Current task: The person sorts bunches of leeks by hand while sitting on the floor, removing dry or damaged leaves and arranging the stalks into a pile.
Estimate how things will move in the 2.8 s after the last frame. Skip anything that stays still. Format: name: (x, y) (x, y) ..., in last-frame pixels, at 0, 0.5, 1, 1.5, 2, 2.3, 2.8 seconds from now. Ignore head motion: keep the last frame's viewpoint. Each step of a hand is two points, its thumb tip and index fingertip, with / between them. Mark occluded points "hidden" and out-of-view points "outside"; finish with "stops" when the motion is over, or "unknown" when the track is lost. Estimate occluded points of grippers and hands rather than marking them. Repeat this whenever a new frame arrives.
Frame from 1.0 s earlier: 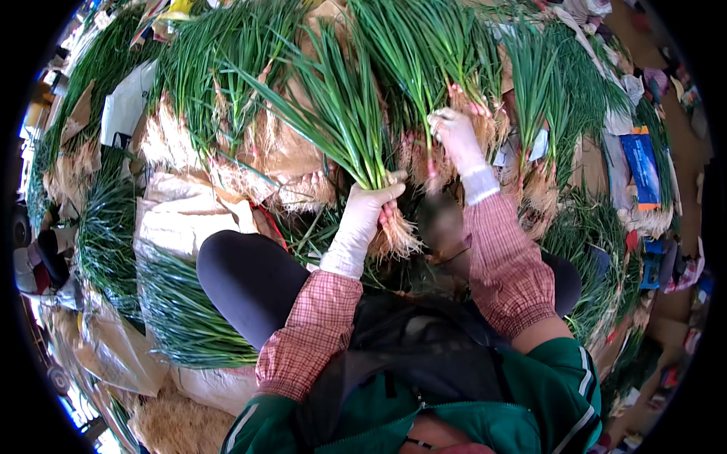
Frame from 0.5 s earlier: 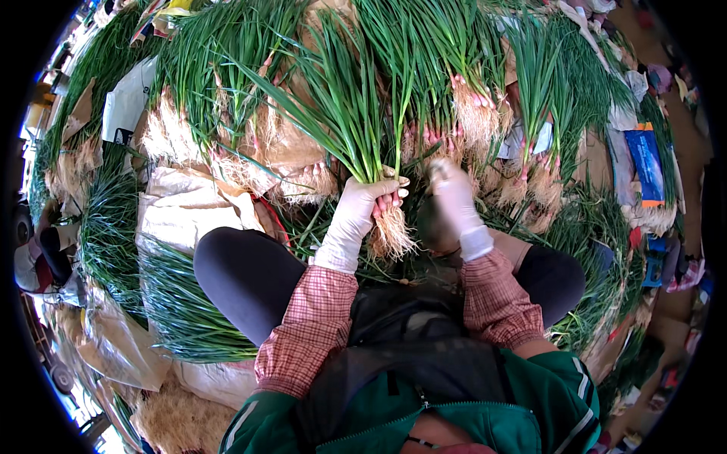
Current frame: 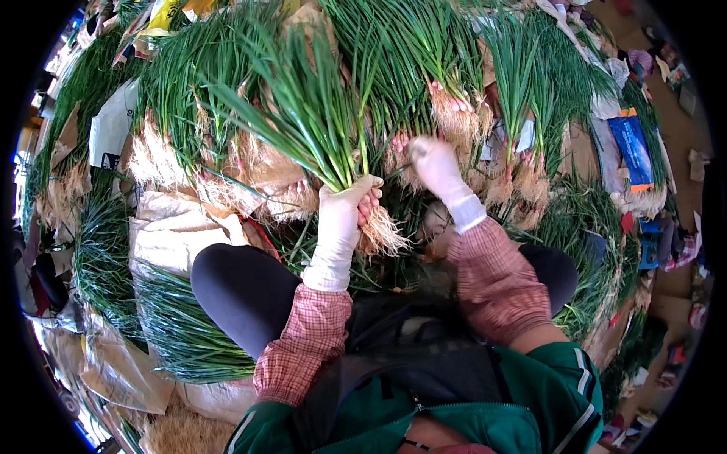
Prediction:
bunch of green leeks: (318, 131) (313, 138) (325, 140) (323, 145) (339, 131) (317, 145) (339, 141)
single leafy leek: hidden (432, 56) (371, 119) (371, 127) (365, 123) (361, 124) hidden
right hand: (406, 160)/(404, 156) (445, 105)/(444, 111) (390, 145)/(382, 149) (409, 146)/(402, 145) (376, 155)/(381, 157) (410, 148)/(400, 158) (425, 162)/(425, 164)

